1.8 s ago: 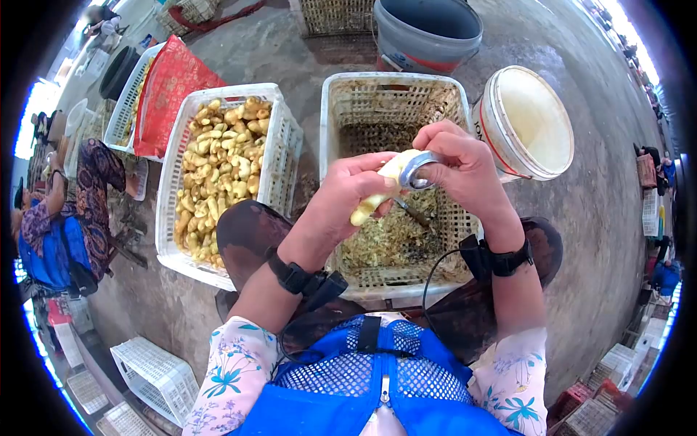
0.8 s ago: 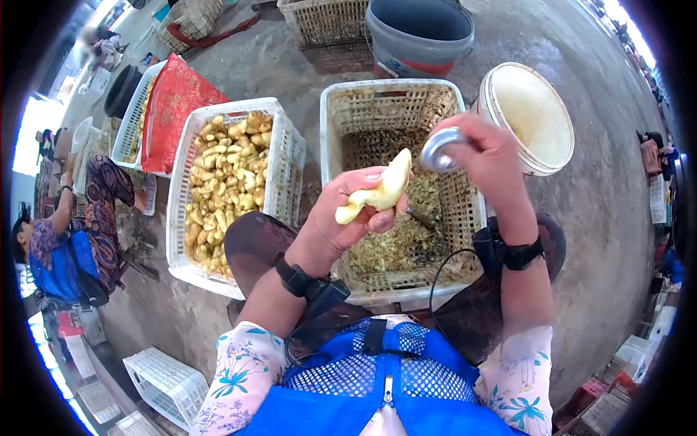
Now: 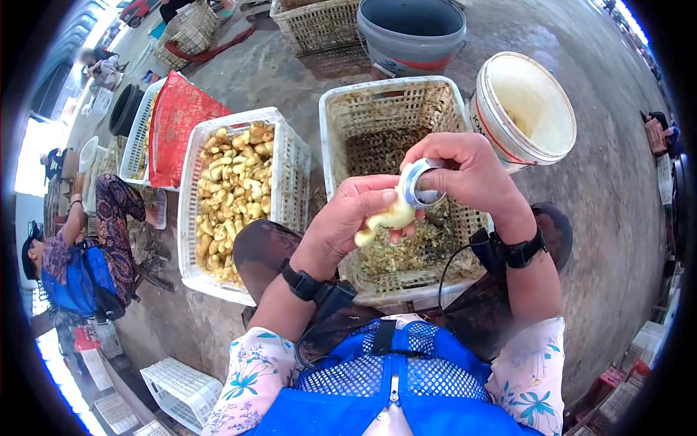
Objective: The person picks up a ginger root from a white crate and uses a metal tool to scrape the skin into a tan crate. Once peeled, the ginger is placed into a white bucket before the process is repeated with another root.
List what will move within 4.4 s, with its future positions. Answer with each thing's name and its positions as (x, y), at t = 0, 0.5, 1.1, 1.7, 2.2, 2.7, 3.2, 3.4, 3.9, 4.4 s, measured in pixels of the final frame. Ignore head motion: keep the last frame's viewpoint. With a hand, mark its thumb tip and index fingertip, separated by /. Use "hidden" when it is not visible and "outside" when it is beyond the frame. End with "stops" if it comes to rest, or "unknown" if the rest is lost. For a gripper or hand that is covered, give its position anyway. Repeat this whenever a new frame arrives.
peeled ginger root: (394, 211) (408, 213) (360, 168) (351, 155) (350, 157) (351, 157) (330, 146) (321, 147) (347, 147) (330, 147)
round metal scraper: (423, 183) (428, 180) (400, 162) (385, 183) (381, 183) (370, 192) (371, 181) (409, 167) (386, 162) (364, 159)
left hand: (396, 190)/(420, 192) (414, 235)/(421, 216) (345, 147)/(384, 158) (356, 152)/(356, 139) (350, 149)/(354, 144) (356, 148)/(352, 149) (328, 147)/(330, 128) (316, 147)/(322, 128) (331, 139)/(340, 127) (312, 130)/(342, 132)
right hand: (416, 182)/(412, 166) (430, 170)/(425, 162) (425, 147)/(422, 140) (417, 164)/(414, 163) (411, 163)/(412, 169) (407, 163)/(405, 173) (410, 156)/(402, 159) (420, 153)/(417, 159) (428, 212)/(434, 210) (418, 205)/(420, 202)

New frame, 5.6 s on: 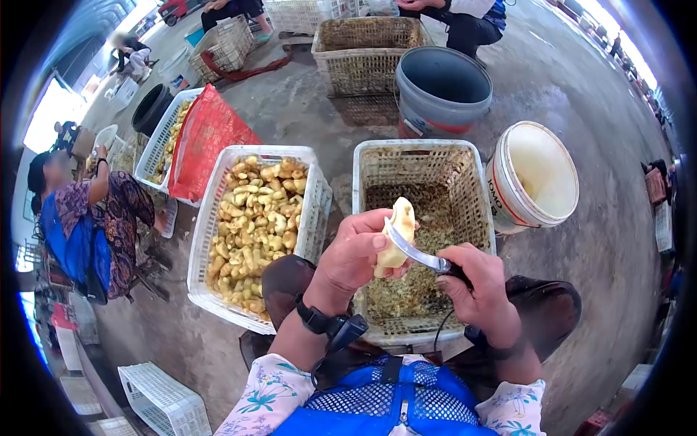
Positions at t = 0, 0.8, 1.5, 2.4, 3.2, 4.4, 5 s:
curved knife with dark handle: (429, 261) (440, 248) (448, 238) (412, 253) (431, 230) (447, 248) (442, 251)
left hand: (381, 236)/(414, 223) (408, 263)/(419, 251) (387, 250)/(419, 227) (369, 198)/(408, 211) (381, 209)/(410, 219) (415, 254)/(406, 214) (417, 252)/(414, 210)
right hand: (437, 279)/(443, 256) (448, 264)/(454, 242) (453, 257)/(453, 246) (420, 268)/(429, 248) (436, 252)/(443, 233) (455, 274)/(449, 261) (449, 268)/(435, 263)

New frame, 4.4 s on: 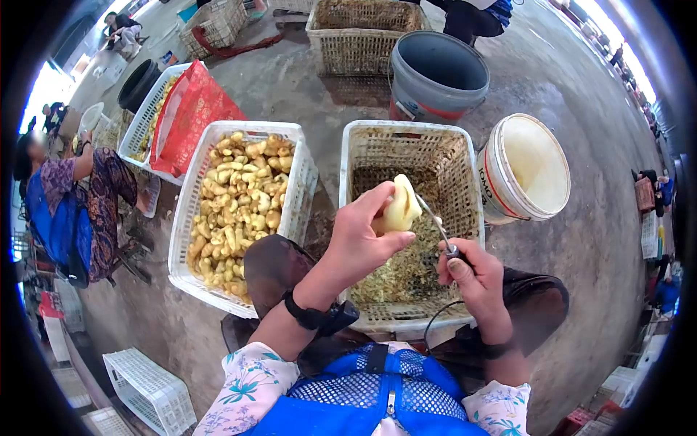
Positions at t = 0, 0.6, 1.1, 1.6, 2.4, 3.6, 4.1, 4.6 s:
peeled ginger root: (401, 207) (400, 207) (398, 207) (399, 207) (394, 206) (386, 195) stops
curved knife with dark handle: (442, 232) (437, 235) (432, 239) (433, 240) (434, 239) (426, 246) (415, 246) (412, 239)
left hand: (407, 238)/(399, 195) (409, 236)/(408, 191) (411, 231)/(405, 193) (405, 234)/(413, 196) (400, 232)/(407, 193) (394, 219)/(397, 184) (394, 224)/(396, 183) (388, 218)/(389, 177)
right hand: (448, 260)/(442, 247) (442, 254)/(427, 248) (436, 258)/(418, 257) (439, 262)/(421, 257) (440, 263)/(422, 257) (423, 267)/(421, 256) (410, 263)/(416, 248) (408, 265)/(408, 253)

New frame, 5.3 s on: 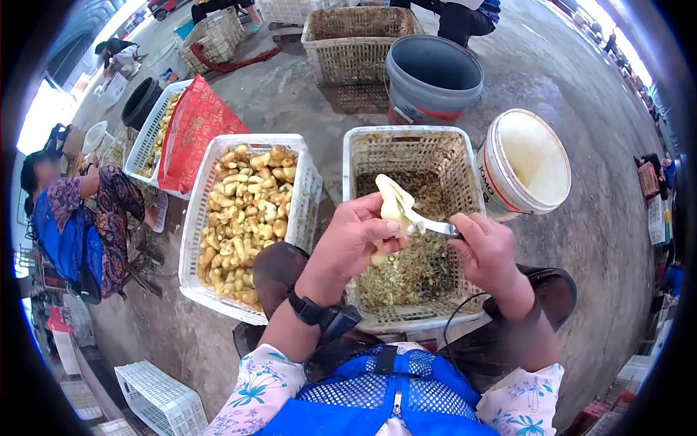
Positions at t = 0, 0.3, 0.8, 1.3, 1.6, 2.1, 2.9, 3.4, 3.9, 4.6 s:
peeled ginger root: (393, 213) (411, 229) (410, 230) (414, 229) (413, 227) (408, 217) (408, 224) (410, 227) (415, 234) (400, 220)
curved knife with dark handle: (435, 227) (450, 212) (453, 232) (441, 246) (437, 244) (435, 245) (450, 235) (463, 220) (456, 213) (477, 215)
left hand: (398, 227)/(407, 206) (409, 239)/(428, 222) (406, 243)/(424, 221) (417, 249)/(425, 214) (416, 245)/(425, 217) (417, 238)/(419, 207) (405, 239)/(420, 210) (414, 252)/(419, 208) (413, 257)/(420, 216) (392, 194)/(423, 202)
right hand: (451, 240)/(456, 222) (462, 231)/(466, 216) (462, 255)/(461, 243) (447, 264)/(448, 249) (442, 263)/(444, 247) (436, 261)/(439, 247) (457, 257)/(458, 241) (469, 243)/(472, 228) (465, 228)/(468, 214) (479, 225)/(465, 225)

